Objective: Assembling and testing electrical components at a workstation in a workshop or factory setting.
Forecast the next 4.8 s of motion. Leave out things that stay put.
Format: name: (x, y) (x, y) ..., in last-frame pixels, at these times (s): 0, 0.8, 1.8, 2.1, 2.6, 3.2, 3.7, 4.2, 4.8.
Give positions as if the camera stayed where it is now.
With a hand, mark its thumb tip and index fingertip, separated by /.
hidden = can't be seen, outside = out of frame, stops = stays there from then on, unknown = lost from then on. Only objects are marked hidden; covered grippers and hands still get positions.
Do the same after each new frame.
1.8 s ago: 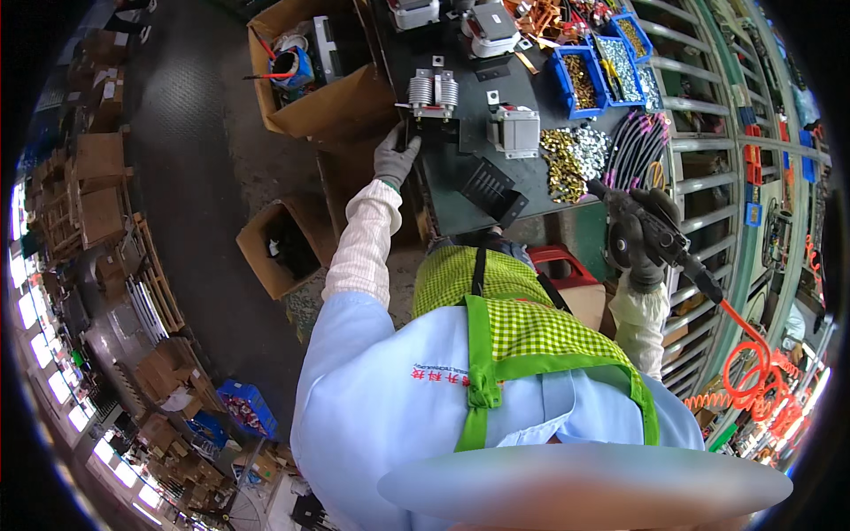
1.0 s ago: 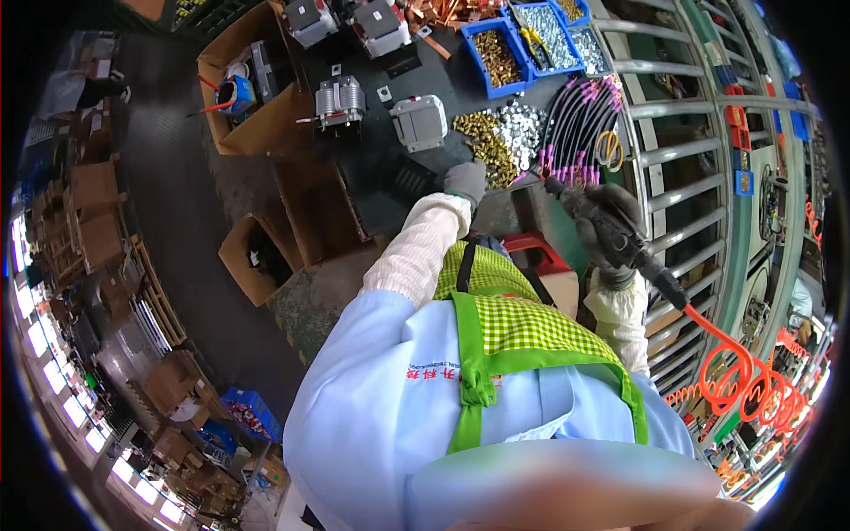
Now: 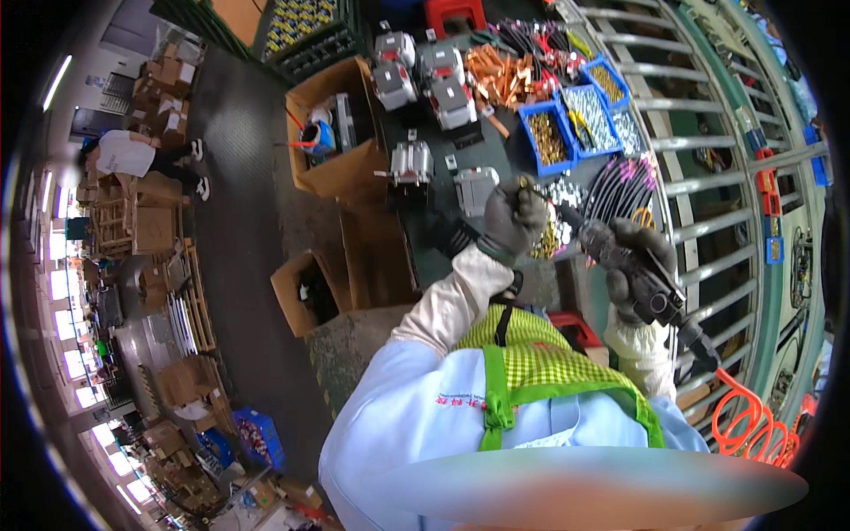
black pneumatic screwdriver with orange hose: (641, 281) (599, 257) (573, 223) (595, 219) (579, 208) (560, 197) (531, 212) (612, 232) (630, 270)
black slotted metal bracket: (449, 235) hidden (470, 247) (489, 263) (485, 194) (485, 193) (483, 195) stops
gray transformer with silver coil: (475, 190) (475, 190) (475, 190) (475, 190) (475, 190) (473, 173) stops
left hand: (518, 180)/(525, 182) (475, 179)/(492, 182) (473, 257)/(484, 259) (464, 277)/(458, 273) (469, 188)/(455, 186) (469, 186)/(455, 186) (467, 186)/(454, 186) (526, 256)/(521, 242) (533, 251)/(533, 243)
right hand: (609, 279)/(642, 230) (562, 253)/(590, 199) (543, 223)/(565, 170) (562, 213)/(579, 165) (543, 202)/(558, 161) (529, 199)/(536, 162) (495, 208)/(496, 180) (580, 224)/(601, 184) (600, 261)/(623, 227)

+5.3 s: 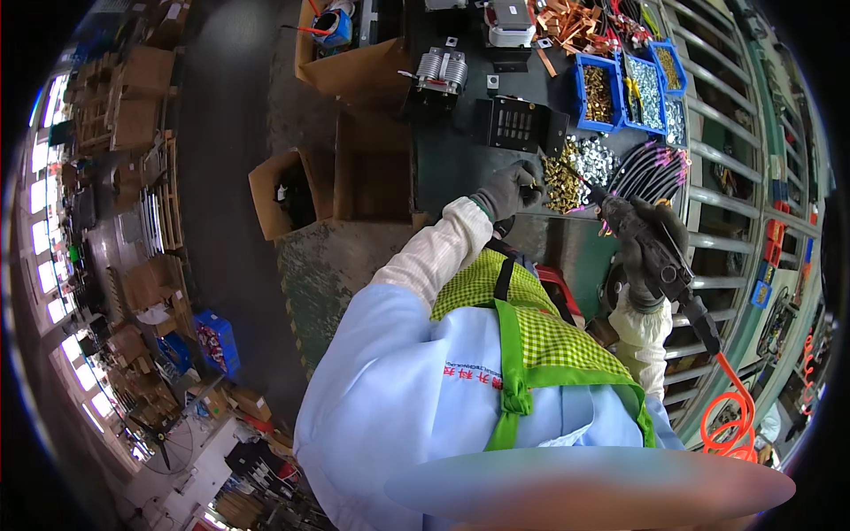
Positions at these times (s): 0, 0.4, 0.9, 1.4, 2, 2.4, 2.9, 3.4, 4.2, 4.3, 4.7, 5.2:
black pneumatic screwdriver with orange hose: (656, 260) (634, 248) (625, 244) (616, 244) (556, 223) (560, 206) (525, 219) (517, 216) (534, 208) (550, 210) (577, 204) (573, 237)
left hand: (528, 177)/(530, 174) (508, 167)/(513, 161) (490, 138)/(504, 136) (487, 124)/(503, 134) (493, 154)/(501, 156) (497, 151)/(503, 150) (480, 129)/(476, 141) (481, 126)/(477, 138) (478, 126)/(480, 136) (454, 145)/(457, 149) (496, 163)/(502, 166) (499, 151)/(509, 163)
right hand: (628, 244)/(662, 206) (600, 236)/(637, 190) (593, 237)/(630, 185) (583, 236)/(617, 191) (527, 219)/(546, 181) (530, 201)/(543, 168) (499, 205)/(507, 170) (489, 199)/(497, 169) (504, 193)/(511, 165) (520, 191)/(528, 164) (547, 191)/(565, 163) (545, 224)/(565, 195)

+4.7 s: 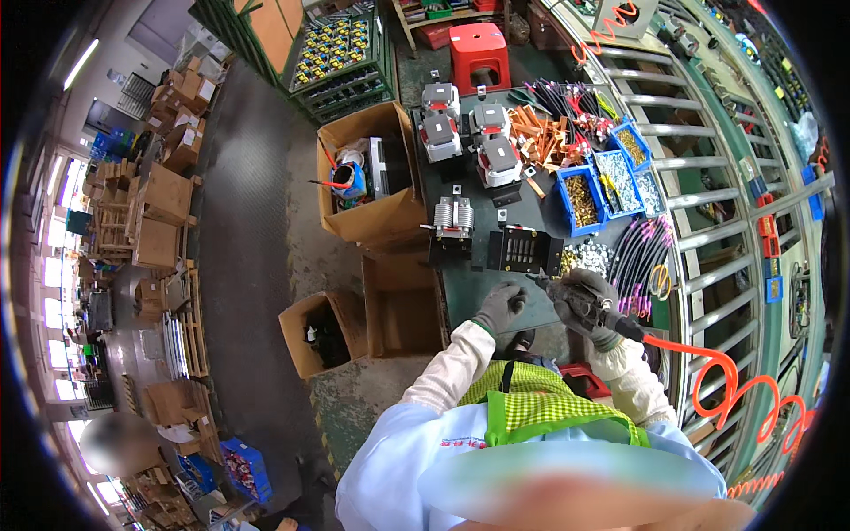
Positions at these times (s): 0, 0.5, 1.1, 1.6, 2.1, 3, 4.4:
black pneumatic screwdriver with orange hose: (584, 305) (587, 332) (575, 328) (576, 328) (555, 329) (624, 352) (612, 340)
left hand: (513, 286)/(518, 287) (514, 276)/(525, 284) (520, 271)/(532, 270) (517, 260)/(521, 271) (520, 262)/(521, 268) (547, 282)/(547, 269) (511, 256)/(524, 263)
right hand: (560, 302)/(569, 276) (562, 329)/(574, 301) (555, 325)/(564, 298) (550, 320)/(557, 292) (536, 316)/(538, 294) (608, 352)/(617, 323) (584, 333)/(597, 296)

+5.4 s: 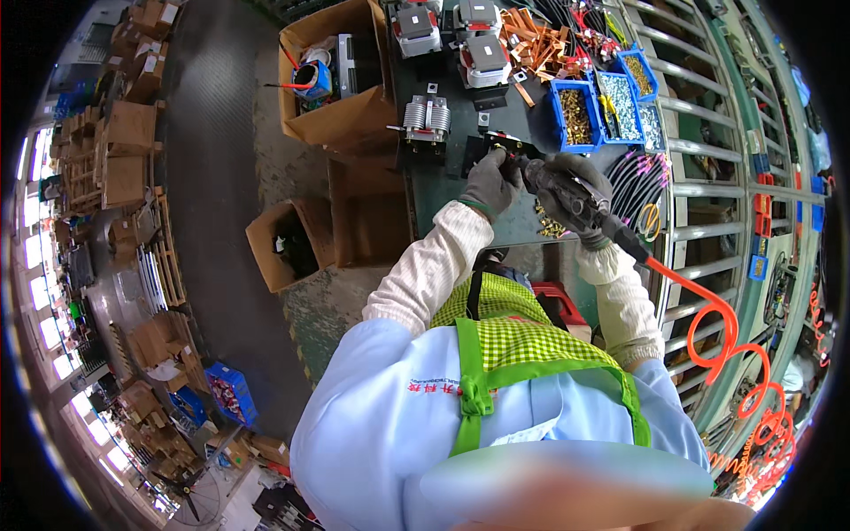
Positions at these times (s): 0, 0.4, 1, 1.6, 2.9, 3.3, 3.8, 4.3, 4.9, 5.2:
black pneumatic screwdriver with orange hose: (574, 202) (570, 182) (532, 179) (533, 180) (577, 194) (558, 213) (578, 193) (551, 186) (643, 320) (626, 384)
black slotted metal bracket: (494, 146) (485, 147) (485, 146) (495, 146) (512, 161) (511, 164) (511, 158) (499, 162) (460, 137) (441, 125)
gray transformer with silver coil: (503, 137) (503, 137) (490, 135) (489, 137) (497, 142) (504, 143) (503, 136) (496, 143) (494, 144) (474, 137)
left hand: (500, 149)/(510, 148) (496, 146)/(508, 145) (484, 153)/(464, 121) (490, 147)/(474, 128) (502, 153)/(517, 133) (488, 146)/(495, 124) (489, 142)/(496, 125) (486, 143)/(492, 128) (462, 127)/(467, 111) (445, 118)/(446, 104)
right hand: (543, 195)/(557, 160) (532, 179)/(548, 144) (498, 176)/(503, 140) (491, 169)/(501, 142) (549, 185)/(560, 152) (531, 204)/(531, 168) (542, 173)/(548, 151) (526, 180)/(536, 150) (632, 307)/(649, 305) (625, 369)/(629, 376)

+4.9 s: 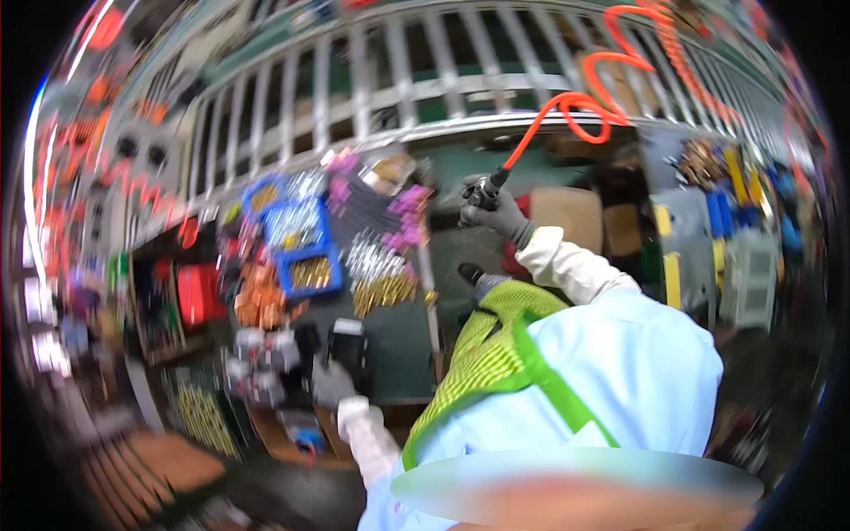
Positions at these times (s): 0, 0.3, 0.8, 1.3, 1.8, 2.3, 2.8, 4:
black pneumatic screwdriver with orange hose: (483, 194) (591, 149) (604, 139) hidden hidden hidden hidden hidden
black slotted metal bracket: (347, 353) (344, 358) (334, 373) (364, 363) (416, 337) (419, 330) (373, 353) hidden
gray transformer with silver coil: (347, 335) (347, 341) (336, 358) (357, 348) (384, 338) (377, 334) (334, 348) (324, 348)
left hand: (331, 366)/(320, 359) (329, 372)/(319, 366) (333, 395)/(329, 390) (375, 389)/(375, 380) (411, 355)/(401, 351) (397, 339)/(388, 331) (382, 342)/(337, 367) (333, 398)/(347, 389)
right hand: (468, 216)/(466, 189) (573, 157)/(582, 147) (590, 140)/(597, 135) (499, 225)/(498, 217) (397, 314)/(394, 303) (372, 336)/(379, 320) (321, 325)/(322, 328) (319, 385)/(326, 368)

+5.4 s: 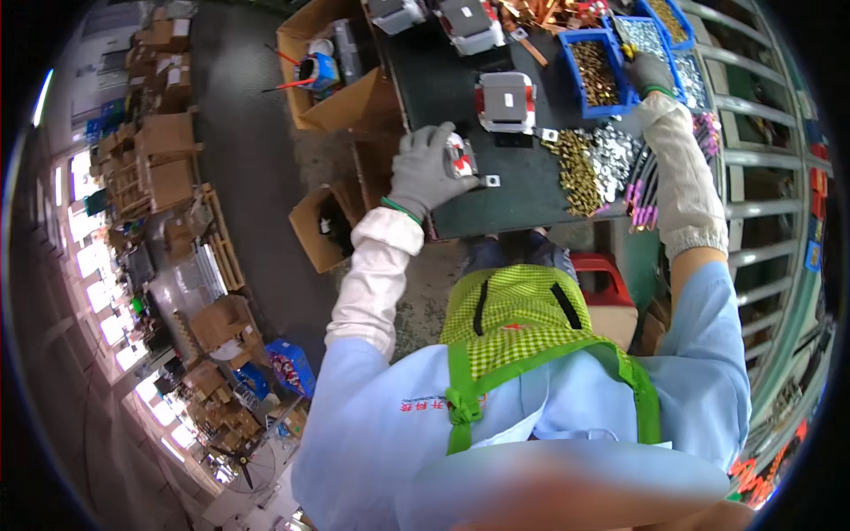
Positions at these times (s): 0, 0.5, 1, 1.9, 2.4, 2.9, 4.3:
gray transformer with silver coil: (446, 159) (458, 188) (460, 190) (465, 186) (463, 184) (461, 188) (475, 194)
yellow-handled pliers: (630, 53) (636, 104) (500, 220) (502, 206) (534, 228) (525, 204) (564, 160)
left hand: (473, 182)/(450, 127) (467, 187)/(461, 164) (477, 173)/(464, 161) (482, 173)/(471, 158) (488, 211)/(467, 146) (484, 206)/(463, 157) (531, 100)/(522, 85)
right hand: (627, 62)/(635, 59) (622, 121)/(619, 126) (509, 244)/(491, 241) (504, 215)/(503, 233) (537, 265)/(532, 259) (531, 239)/(529, 241) (588, 178)/(561, 166)

